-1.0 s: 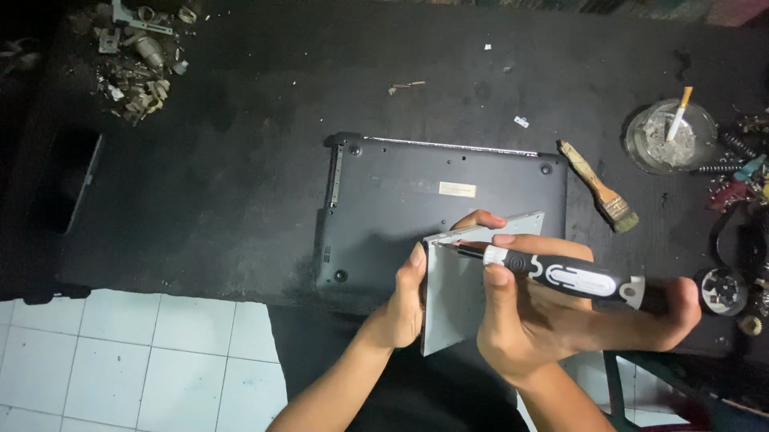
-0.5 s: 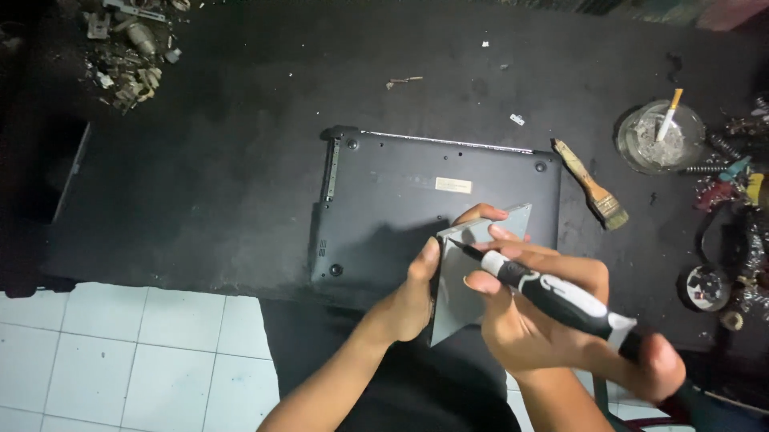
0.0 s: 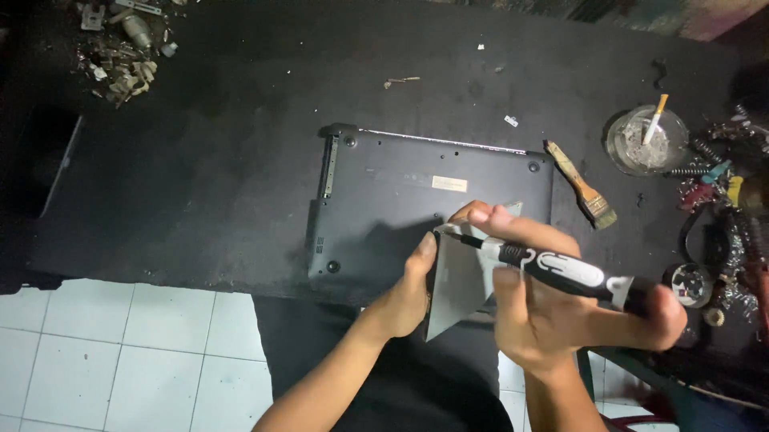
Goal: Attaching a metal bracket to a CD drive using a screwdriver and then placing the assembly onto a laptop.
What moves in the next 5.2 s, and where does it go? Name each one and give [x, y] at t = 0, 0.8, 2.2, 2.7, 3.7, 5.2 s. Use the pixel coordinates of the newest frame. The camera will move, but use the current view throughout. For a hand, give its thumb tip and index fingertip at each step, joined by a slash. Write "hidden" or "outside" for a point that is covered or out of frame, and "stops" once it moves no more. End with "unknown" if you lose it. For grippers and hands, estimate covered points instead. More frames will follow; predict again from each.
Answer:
black and white screwdriver: [558, 269] [559, 271] [578, 259] [569, 255] [583, 268] [602, 299]
left hand: [433, 232]/[492, 212] [438, 233]/[496, 221] [427, 226]/[488, 211] [435, 233]/[497, 213] [446, 262]/[491, 215] [453, 276]/[490, 224]
right hand: [507, 269]/[503, 220] [503, 286]/[526, 233] [514, 243]/[596, 247] [494, 243]/[669, 257] [543, 262]/[688, 266] [551, 294]/[658, 294]

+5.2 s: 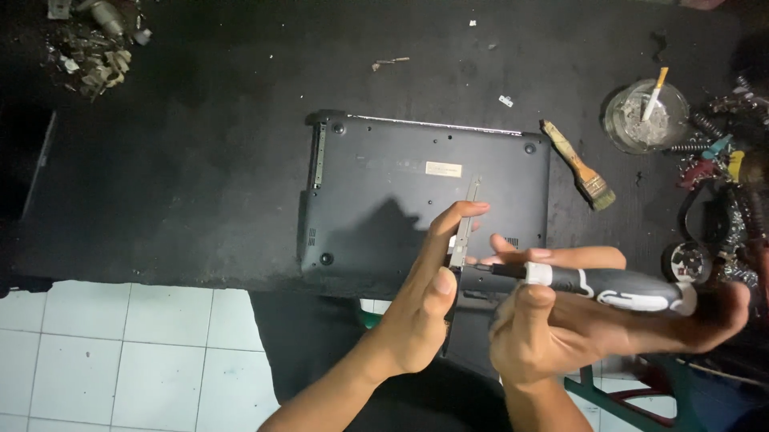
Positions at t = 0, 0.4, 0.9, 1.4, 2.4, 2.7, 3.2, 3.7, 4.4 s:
slim silver CD drive: [459, 264] [453, 254] [447, 245] [444, 237] [453, 214] [456, 248] [452, 298] [441, 309] [431, 297]
black and white screwdriver: [601, 287] [590, 257] [583, 243] [573, 208] [534, 169] [556, 202] [591, 282] [566, 266] [531, 234]
left hand: [444, 270]/[483, 212] [443, 256]/[470, 204] [442, 248]/[463, 198] [450, 247]/[452, 193] [433, 195]/[453, 191] [446, 225]/[463, 237] [444, 258]/[464, 281] [425, 257]/[453, 291] [427, 245]/[447, 282]
right hand: [548, 283]/[660, 281] [557, 257]/[714, 254] [528, 229]/[697, 237] [533, 220]/[677, 185] [506, 182]/[596, 133] [521, 217]/[625, 167] [530, 285]/[545, 282] [521, 272]/[665, 252] [468, 256]/[470, 250]

